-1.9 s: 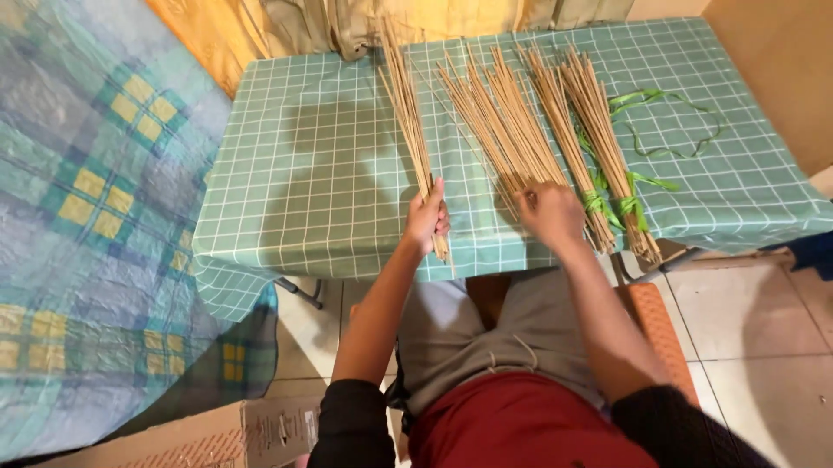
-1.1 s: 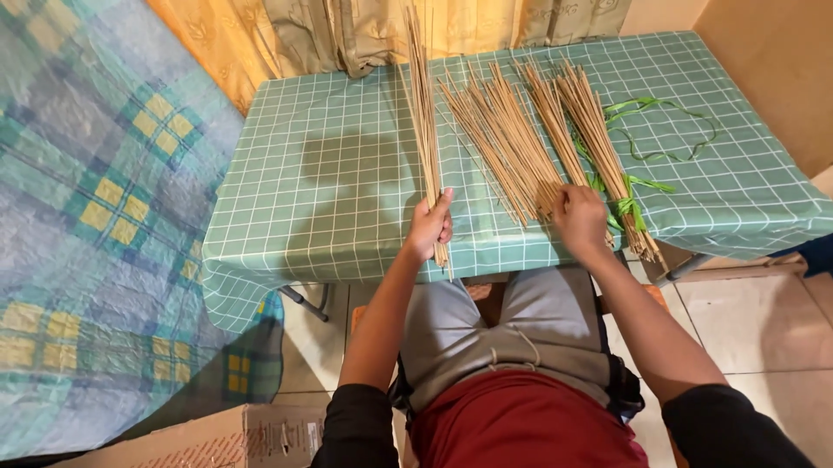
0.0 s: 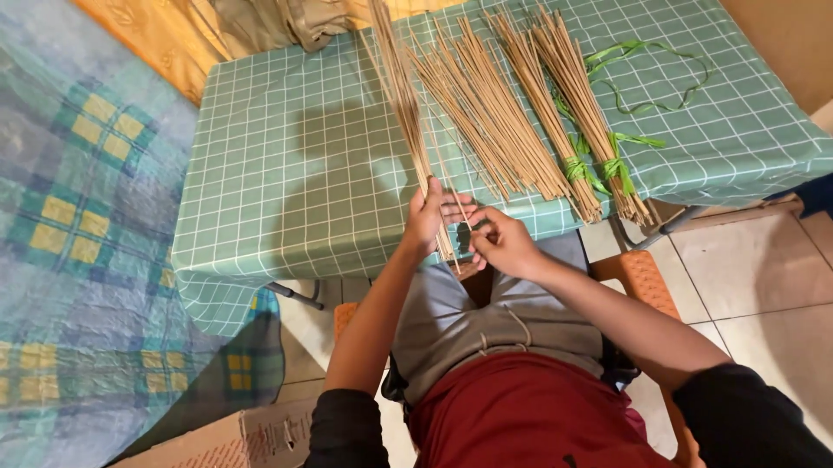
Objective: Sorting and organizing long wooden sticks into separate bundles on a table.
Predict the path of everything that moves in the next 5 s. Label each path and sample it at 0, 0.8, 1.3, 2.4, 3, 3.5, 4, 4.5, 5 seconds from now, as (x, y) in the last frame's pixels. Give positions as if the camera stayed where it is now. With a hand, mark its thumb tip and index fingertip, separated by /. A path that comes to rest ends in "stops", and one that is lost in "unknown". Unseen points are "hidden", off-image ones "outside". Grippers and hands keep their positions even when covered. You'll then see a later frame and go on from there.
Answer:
left hand: (431, 178)/(443, 190) (431, 175)/(440, 192) (421, 171)/(442, 189) (422, 168)/(443, 188) (450, 188)/(444, 192) (448, 189)/(445, 188) (445, 190)/(439, 185) (448, 187)/(440, 186) (451, 182)/(445, 198)
right hand: (475, 237)/(467, 225) (460, 284)/(459, 254) (498, 200)/(505, 202) (576, 150)/(577, 155) (460, 259)/(461, 258) (454, 259)/(456, 253) (549, 186)/(561, 184) (573, 161)/(574, 161) (462, 251)/(458, 243)

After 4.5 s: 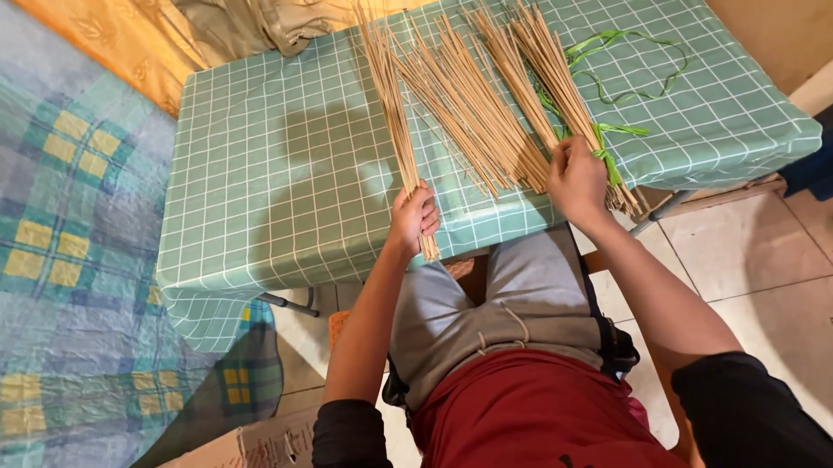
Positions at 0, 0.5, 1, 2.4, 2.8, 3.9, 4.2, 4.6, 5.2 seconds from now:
untied bunch of long wooden sticks: (401, 138) (393, 137) (398, 139) (391, 137) (383, 137) (391, 142) (391, 137) (389, 139) (386, 142)
thin wooden stick: hidden hidden hidden (511, 78) (401, 161) hidden hidden hidden hidden
left hand: (433, 189)/(425, 188) (436, 184)/(431, 200) (431, 179)/(431, 200) (429, 177)/(427, 199) (424, 177)/(434, 189) (420, 175)/(425, 195) (422, 175)/(425, 195) (421, 174)/(424, 195) (415, 175)/(433, 186)
right hand: (556, 155)/(558, 155) (452, 252)/(447, 245) (443, 269)/(443, 253) (541, 165)/(527, 135) (460, 232)/(449, 207) (501, 189)/(504, 170) (520, 175)/(517, 162) (523, 181)/(524, 175) (460, 234)/(450, 222)

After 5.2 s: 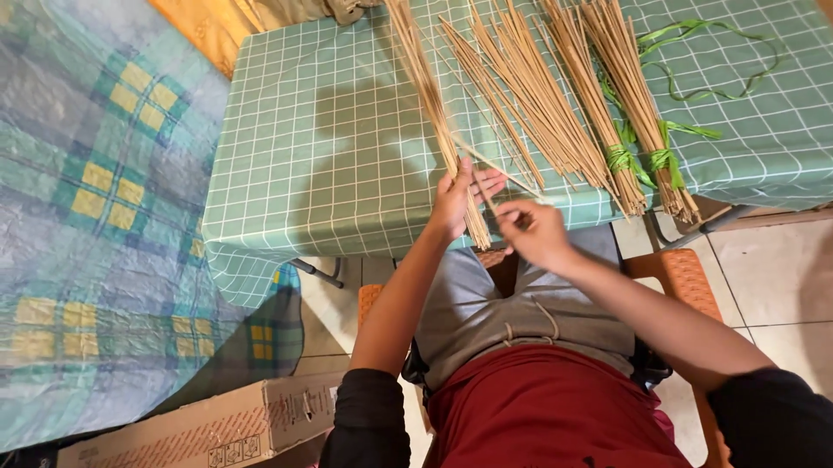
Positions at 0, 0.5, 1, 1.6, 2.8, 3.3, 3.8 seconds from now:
left hand: (463, 157)/(479, 170) (475, 164)/(469, 171) (472, 156)/(480, 177) (461, 154)/(472, 182) (462, 153)/(468, 176) (465, 152)/(469, 181) (491, 171)/(482, 181)
right hand: (502, 223)/(493, 209) (486, 232)/(481, 221) (511, 198)/(513, 196) (493, 245)/(495, 218) (533, 190)/(535, 168) (557, 184)/(548, 146) (487, 235)/(483, 207)

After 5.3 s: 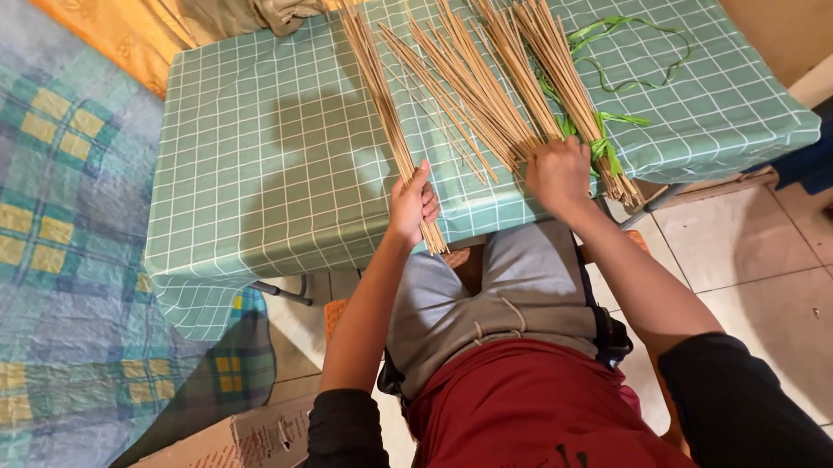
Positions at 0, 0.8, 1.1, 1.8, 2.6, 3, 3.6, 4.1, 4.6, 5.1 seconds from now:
few thin wooden sticks: hidden (473, 203) (425, 126) hidden hidden hidden hidden hidden hidden hidden
few thin wooden sticks: hidden hidden hidden hidden hidden hidden (519, 72) (403, 141) hidden hidden
right hand: (531, 164)/(536, 162) (510, 170)/(509, 172) (455, 231)/(449, 231) (441, 253)/(443, 249) (520, 168)/(531, 161) (536, 151)/(536, 151) (546, 138)/(541, 140) (449, 232)/(449, 231) (450, 278)/(454, 255) (443, 264)/(457, 253)

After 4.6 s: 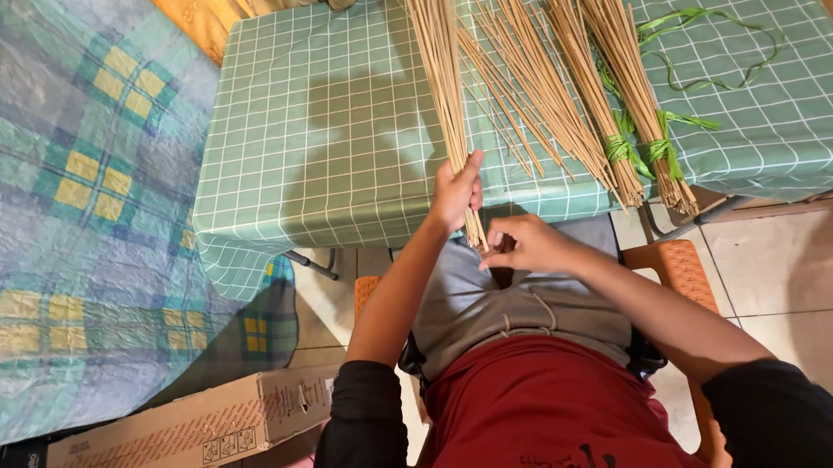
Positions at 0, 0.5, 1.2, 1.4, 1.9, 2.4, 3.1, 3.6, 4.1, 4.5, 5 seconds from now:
few thin wooden sticks: hidden hidden hidden hidden (512, 81) (420, 108) hidden hidden hidden hidden hidden
left hand: (477, 148)/(473, 166) (480, 150)/(474, 169) (482, 152)/(476, 173) (482, 151)/(476, 171) (457, 146)/(470, 171) (479, 150)/(472, 169) (473, 144)/(471, 171) (479, 149)/(476, 172) (473, 146)/(472, 172) stops
right hand: (485, 268)/(492, 246) (479, 254)/(495, 244) (596, 157)/(589, 128) (599, 169)/(611, 122) (551, 173)/(543, 143) (489, 219)/(473, 194) (487, 248)/(495, 215) (483, 248)/(499, 212) (474, 246)/(486, 208) (502, 204)/(511, 197) (596, 157)/(593, 128)

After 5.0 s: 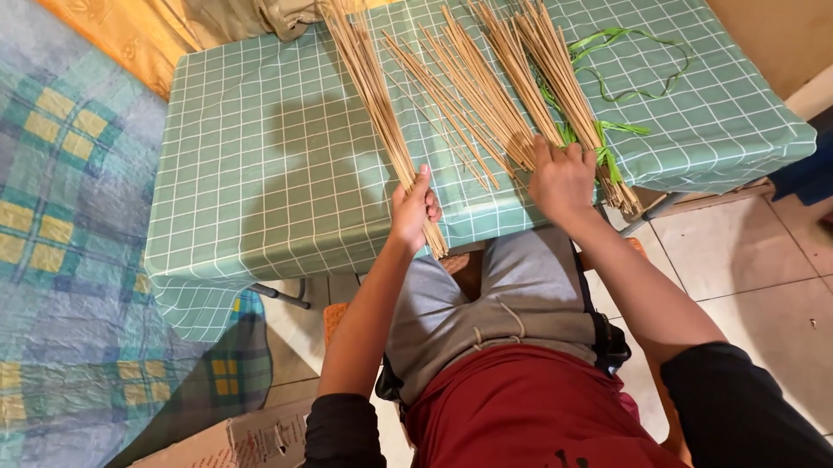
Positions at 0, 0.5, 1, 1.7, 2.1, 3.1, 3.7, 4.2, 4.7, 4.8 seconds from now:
untied bunch of long wooden sticks: (389, 130) (392, 130) (406, 128) (386, 132) (383, 136) (368, 134) (395, 124) stops
few thin wooden sticks: hidden (531, 80) (403, 137) hidden hidden hidden hidden hidden hidden hidden
right hand: (544, 166)/(539, 140) (550, 164)/(547, 120) (460, 214)/(446, 190) (468, 307)/(447, 240) (462, 304)/(446, 246) (445, 254)/(450, 225) (479, 209)/(489, 207) (540, 163)/(537, 136) (551, 178)/(550, 125) (551, 178)/(553, 120)

